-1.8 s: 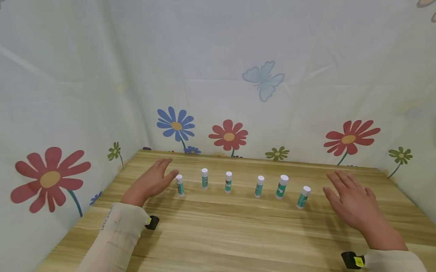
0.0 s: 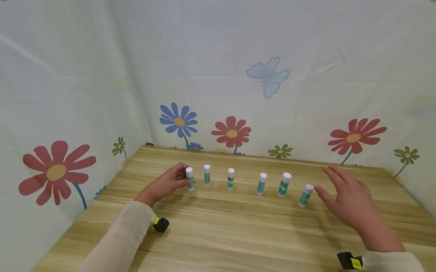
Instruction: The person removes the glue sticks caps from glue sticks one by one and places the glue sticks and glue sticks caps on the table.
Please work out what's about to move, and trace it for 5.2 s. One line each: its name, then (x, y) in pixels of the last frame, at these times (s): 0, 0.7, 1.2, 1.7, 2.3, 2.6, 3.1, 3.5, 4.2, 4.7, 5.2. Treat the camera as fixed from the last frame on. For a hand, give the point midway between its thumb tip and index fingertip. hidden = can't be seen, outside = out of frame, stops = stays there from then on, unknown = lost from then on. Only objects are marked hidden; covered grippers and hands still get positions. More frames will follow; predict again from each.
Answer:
green and white glue stick: (191, 181) (214, 185) (231, 197) (237, 201) (240, 206) (242, 209) stops
white glue stick cap: (189, 171) (213, 175) (234, 184) (239, 190) (242, 195) (244, 197) stops
left hand: (196, 176) (218, 179) (236, 188) (242, 196) (245, 200) (247, 203) stops
right hand: (318, 177) (293, 178) (262, 181) (246, 190) (244, 194) (246, 195) (244, 193) (245, 195) (245, 192) (243, 195) (244, 196)

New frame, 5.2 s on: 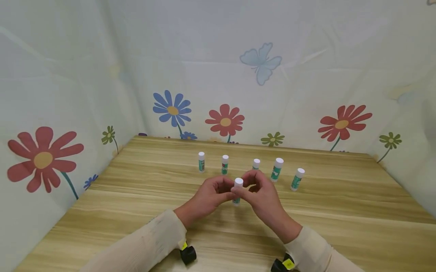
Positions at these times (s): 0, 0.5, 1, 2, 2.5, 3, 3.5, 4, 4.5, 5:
green and white glue stick: (237, 195) (237, 193) (237, 194) (231, 187) (216, 182) stops
white glue stick cap: (238, 182) (239, 180) (239, 181) (255, 167) (258, 180) (255, 195) stops
left hand: (242, 189) (242, 189) (241, 189) (235, 182) (221, 177) (221, 179) (221, 180) (216, 169) (203, 156) (203, 155)
right hand: (240, 181) (239, 178) (240, 180) (255, 166) (260, 179) (257, 194) stops

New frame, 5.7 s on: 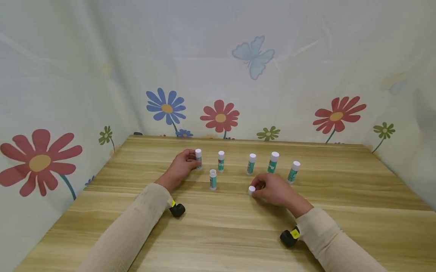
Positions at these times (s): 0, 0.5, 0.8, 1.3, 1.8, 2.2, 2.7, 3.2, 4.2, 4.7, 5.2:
green and white glue stick: (199, 160) (199, 161) (199, 157) (208, 155) (224, 164) (235, 176) (239, 185) stops
white glue stick cap: (198, 152) (199, 152) (199, 148) (207, 145) (224, 153) (236, 164) (240, 172) stops
left hand: (204, 157) (205, 157) (205, 154) (213, 150) (229, 159) (241, 172) (245, 178) stops
right hand: (254, 189) (254, 190) (254, 187) (253, 174) (244, 172) stops

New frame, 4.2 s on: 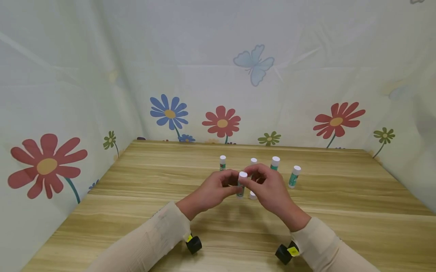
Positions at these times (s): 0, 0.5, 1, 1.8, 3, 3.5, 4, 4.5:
green and white glue stick: (241, 188) (241, 189) (241, 188) (241, 187) (242, 188) (243, 189) (242, 188) (236, 181)
white glue stick cap: (243, 175) (244, 176) (243, 176) (243, 174) (243, 175) (245, 176) (244, 175) (250, 168)
left hand: (248, 181) (248, 182) (248, 182) (247, 181) (248, 182) (249, 183) (248, 182) (241, 176)
right hand: (244, 174) (244, 176) (244, 175) (244, 174) (243, 173) (245, 176) (244, 172) (250, 167)

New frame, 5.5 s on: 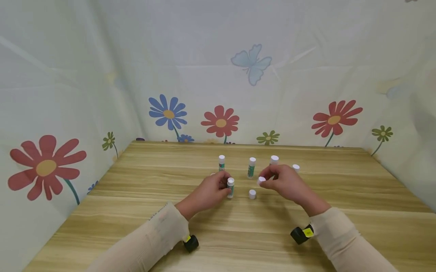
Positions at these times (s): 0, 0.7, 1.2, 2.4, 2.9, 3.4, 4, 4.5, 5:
white glue stick cap: (262, 181) (269, 197) stops
green and white glue stick: (221, 165) (221, 165) (221, 165) (221, 165) (221, 165) (223, 165) (219, 158) (217, 152) (227, 153)
white glue stick cap: (221, 158) (221, 158) (221, 158) (221, 158) (221, 158) (223, 157) (218, 150) (216, 143) (226, 143)
left hand: (235, 184) (235, 186) (234, 183) (215, 154) (224, 159) (226, 164) (223, 157) (222, 151) (230, 153)
right hand: (261, 179) (269, 195) (269, 197) (269, 198) (268, 199) (267, 199) (267, 198) (267, 188) (263, 175)

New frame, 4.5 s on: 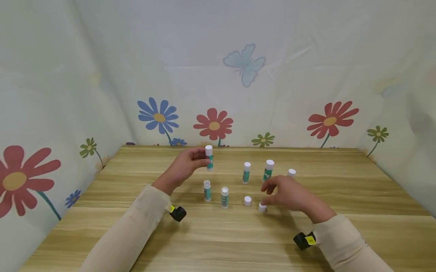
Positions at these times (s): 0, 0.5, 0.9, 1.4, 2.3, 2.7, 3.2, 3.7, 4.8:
green and white glue stick: (209, 160) (219, 163) (228, 168) (244, 185) (248, 191) (247, 191) (249, 193) (249, 192) (242, 183)
white glue stick cap: (208, 150) (218, 151) (228, 155) (246, 172) (251, 178) (249, 177) (252, 180) (252, 179) (264, 176)
left hand: (215, 157) (224, 159) (234, 164) (250, 180) (254, 186) (252, 186) (254, 188) (254, 187) (246, 178)
right hand: (263, 195) (258, 182) (255, 175) (250, 175) (249, 178) (249, 177) (250, 177) (251, 179) (262, 175)

